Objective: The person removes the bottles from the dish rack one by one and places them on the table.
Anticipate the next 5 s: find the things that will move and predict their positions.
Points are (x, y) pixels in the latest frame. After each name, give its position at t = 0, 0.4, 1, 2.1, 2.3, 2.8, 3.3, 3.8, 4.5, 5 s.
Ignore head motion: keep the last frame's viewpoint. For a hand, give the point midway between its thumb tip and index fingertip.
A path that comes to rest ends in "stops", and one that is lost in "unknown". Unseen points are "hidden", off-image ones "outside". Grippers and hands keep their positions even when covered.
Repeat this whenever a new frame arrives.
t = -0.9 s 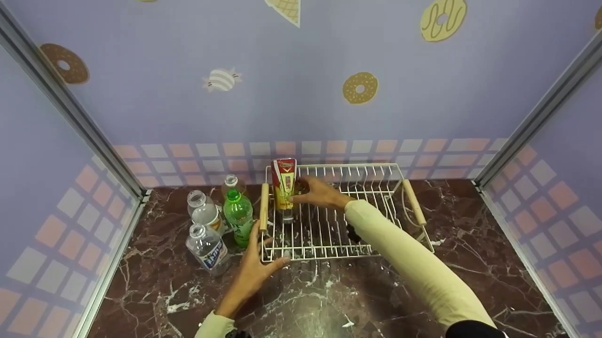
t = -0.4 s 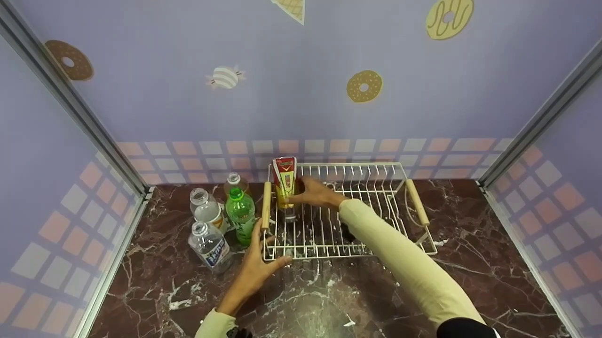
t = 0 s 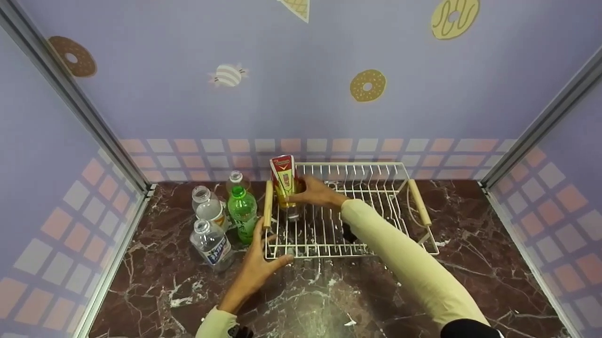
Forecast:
iced tea bottle with red and yellow label: (286, 185) (293, 183) (311, 190) (350, 206) (355, 207) (355, 212) (355, 213) (357, 224) (358, 238) (357, 245)
right hand: (283, 191) (292, 186) (313, 196) (354, 211) (360, 213) (360, 214) (365, 213) (370, 219) (374, 227) (372, 233)

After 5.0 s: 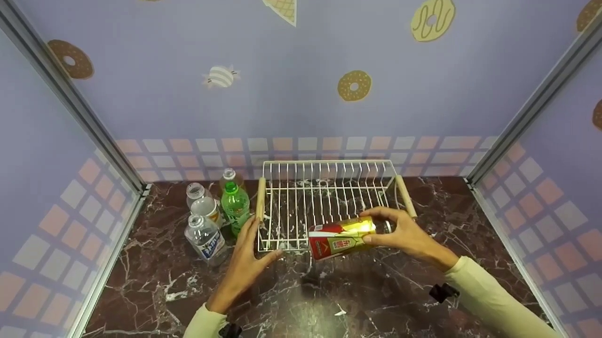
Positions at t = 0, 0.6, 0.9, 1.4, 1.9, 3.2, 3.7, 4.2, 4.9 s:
iced tea bottle with red and yellow label: (345, 237) (341, 245) (339, 250) (333, 264) (331, 269) (330, 269) stops
left hand: (267, 229) (276, 231) (288, 237) (310, 248) (322, 260) (326, 270) (322, 265) stops
right hand: (360, 225) (356, 231) (354, 236) (346, 249) (338, 260) (335, 258) (343, 247) (351, 244) (357, 241)

